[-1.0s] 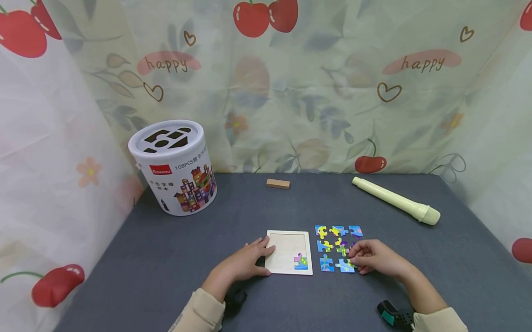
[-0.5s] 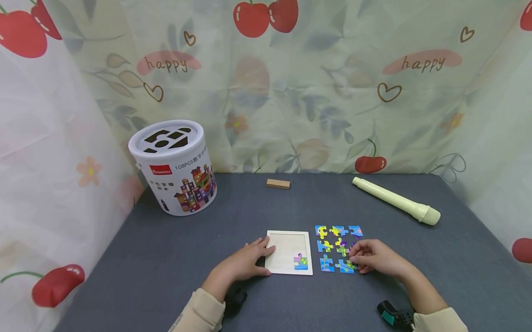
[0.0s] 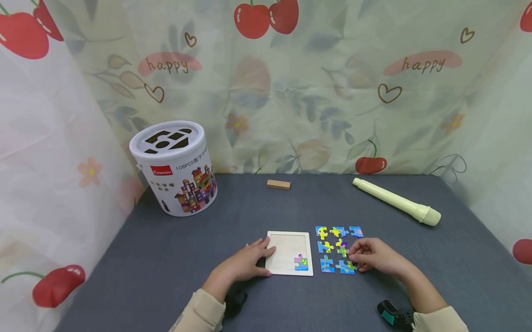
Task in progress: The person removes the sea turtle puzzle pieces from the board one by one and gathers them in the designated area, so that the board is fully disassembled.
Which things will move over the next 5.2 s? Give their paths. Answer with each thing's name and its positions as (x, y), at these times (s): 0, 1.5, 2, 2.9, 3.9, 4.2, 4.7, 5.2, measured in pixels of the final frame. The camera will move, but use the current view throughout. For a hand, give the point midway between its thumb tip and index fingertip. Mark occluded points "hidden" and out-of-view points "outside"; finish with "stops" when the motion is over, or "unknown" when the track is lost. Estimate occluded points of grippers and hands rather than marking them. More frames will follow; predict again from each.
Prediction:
pink and blue corner puzzle piece: (302, 264) (302, 264) (302, 264) (301, 264) (319, 263) (339, 262) (359, 265) (370, 268)
right hand: (344, 253) (312, 247) (300, 253) (300, 254) (316, 251) (334, 250) (352, 250) (362, 254)

